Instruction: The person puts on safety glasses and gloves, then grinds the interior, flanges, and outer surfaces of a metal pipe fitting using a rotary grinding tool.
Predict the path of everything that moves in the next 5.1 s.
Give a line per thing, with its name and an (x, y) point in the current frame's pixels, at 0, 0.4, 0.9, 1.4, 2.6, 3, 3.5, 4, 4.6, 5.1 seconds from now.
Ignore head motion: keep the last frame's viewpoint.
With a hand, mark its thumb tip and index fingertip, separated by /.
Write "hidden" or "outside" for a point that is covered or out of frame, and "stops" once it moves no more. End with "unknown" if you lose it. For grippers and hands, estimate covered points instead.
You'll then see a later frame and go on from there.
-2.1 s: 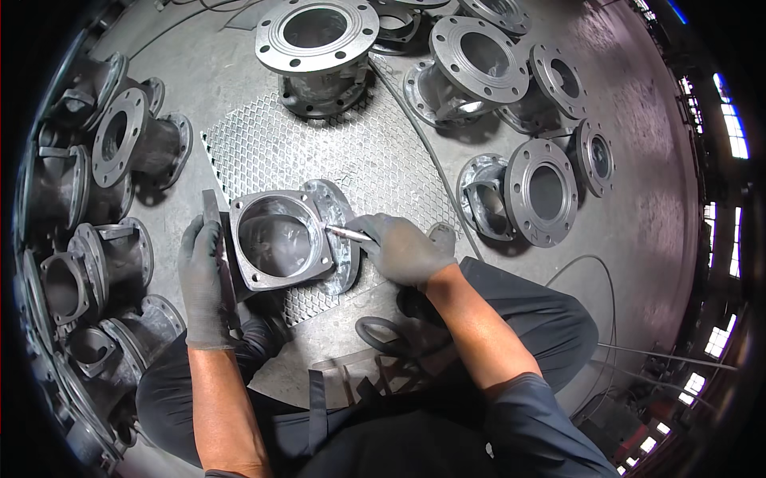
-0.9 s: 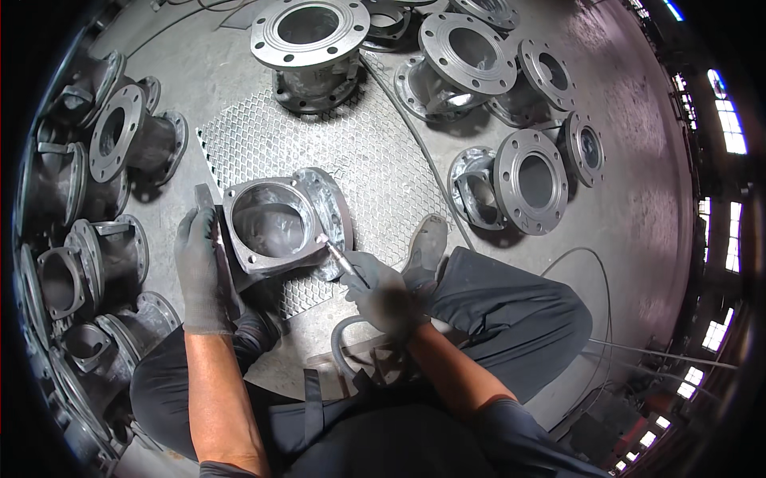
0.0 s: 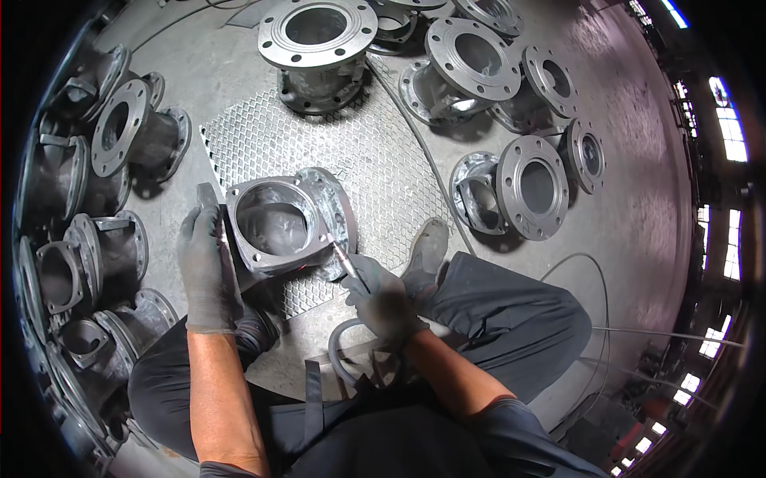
rotary grinder with flexible shaft: (351, 266) (355, 229) (358, 243) (361, 259) (376, 251) (379, 257) (370, 269) (375, 262) (361, 266) (375, 224)
left hand: (208, 211)/(215, 204) (216, 211)/(220, 203) (221, 213)/(212, 210) (216, 208)/(213, 209) (216, 206)/(215, 207) (222, 208)/(216, 204) (218, 207)/(214, 207) (223, 206)/(215, 205) (225, 199)/(214, 208) (245, 224)/(217, 207)
right hand: (349, 289)/(345, 262) (353, 236)/(346, 209) (358, 261)/(354, 231) (358, 268)/(353, 236) (374, 264)/(363, 236) (377, 265)/(369, 236) (372, 276)/(361, 246) (379, 268)/(367, 241) (358, 270)/(359, 245) (372, 238)/(382, 210)

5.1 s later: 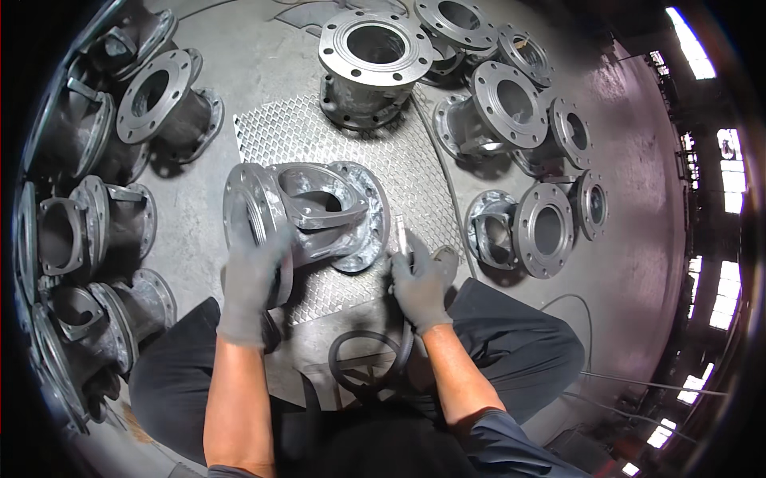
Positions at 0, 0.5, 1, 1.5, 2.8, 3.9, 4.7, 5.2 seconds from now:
gray flanged metal pipe fitting: (306, 225) (305, 237) (310, 285) (306, 284) (305, 283) (310, 284) (305, 281) (303, 283)
rotary grinder with flexible shaft: (402, 244) (394, 239) (373, 258) (314, 282) (323, 284) (326, 287) (307, 295) (317, 286)
left hand: (287, 224)/(251, 201) (300, 288)/(268, 236) (303, 297)/(277, 260) (297, 313)/(258, 251) (292, 309)/(254, 250) (292, 306)/(254, 250) (235, 266)/(256, 256) (241, 269)/(239, 249)
right hand: (398, 256)/(409, 232) (381, 240)/(381, 252) (371, 276)/(368, 249) (324, 293)/(305, 267) (336, 294)/(319, 272) (338, 294)/(325, 275) (310, 312)/(301, 287) (327, 300)/(320, 279)

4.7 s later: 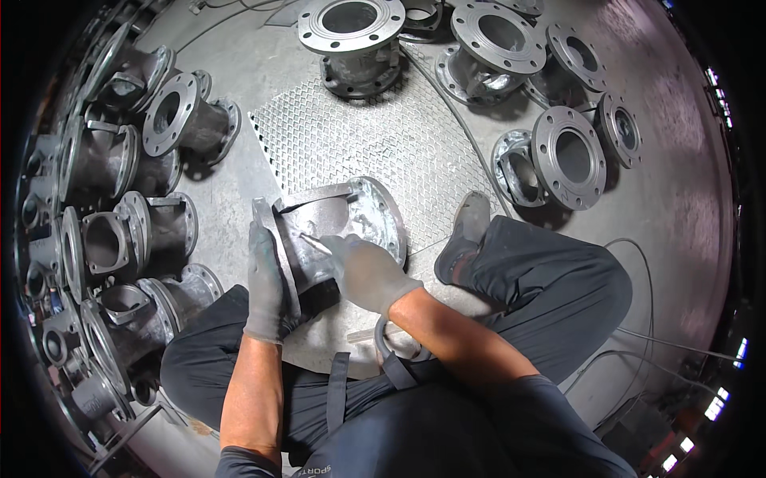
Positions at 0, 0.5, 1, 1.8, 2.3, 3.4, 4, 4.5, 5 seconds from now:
rotary grinder with flexible shaft: (326, 250) (337, 241) (332, 243) (388, 199) (390, 218) (379, 230) (401, 220) (409, 214) (436, 188)
left hand: (256, 231)/(279, 224) (260, 232)/(264, 220) (266, 232)/(273, 222) (323, 252)/(296, 227) (306, 244)/(270, 223) (292, 246)/(266, 224) (304, 243)/(264, 228) (313, 244)/(269, 228) (296, 225)/(288, 215)
right hand: (330, 265)/(320, 243) (348, 254)/(340, 235) (345, 248)/(335, 230) (394, 199)/(399, 202) (392, 225)/(389, 211) (382, 236)/(373, 221) (402, 228)/(396, 212) (414, 218)/(406, 205) (440, 199)/(437, 184)

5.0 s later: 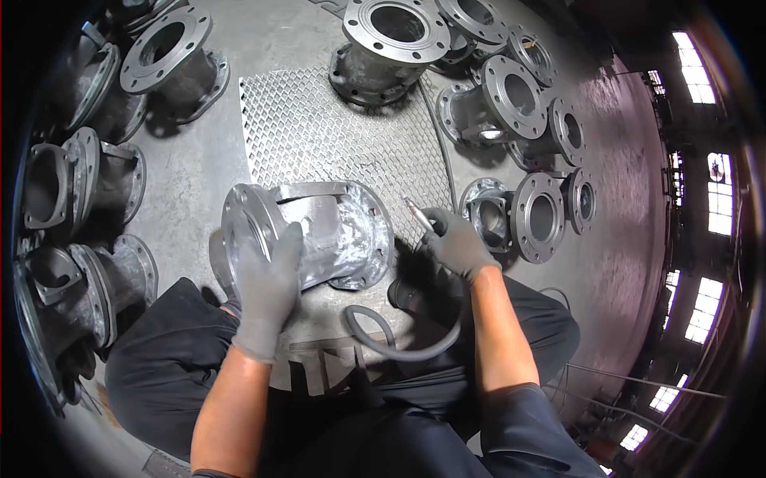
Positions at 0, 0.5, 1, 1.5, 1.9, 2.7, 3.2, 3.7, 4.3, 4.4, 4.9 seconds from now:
gray flanged metal pipe fitting: (309, 239) (315, 223) (324, 218) (322, 219) (322, 221) (306, 234) (309, 235) (316, 233) stops
rotary grinder with flexible shaft: (424, 221) (403, 224) (391, 217) (389, 217) (393, 214) (400, 223) (406, 240) (406, 244) (372, 239) stops
left hand: (297, 231)/(275, 212) (279, 197)/(254, 180) (284, 190)/(269, 180) (279, 190)/(260, 182) (281, 192)/(258, 184) (302, 209)/(274, 190) (309, 204)/(259, 190) (311, 203)/(272, 187) (295, 205)/(255, 192) (296, 203)/(259, 191) (290, 196)/(255, 182)
right hand: (427, 233)/(425, 216) (409, 230)/(401, 225) (398, 222)/(382, 209) (396, 225)/(381, 210) (404, 223)/(393, 212) (418, 233)/(398, 226) (426, 248)/(405, 240) (420, 254)/(404, 241) (375, 246)/(365, 220) stops

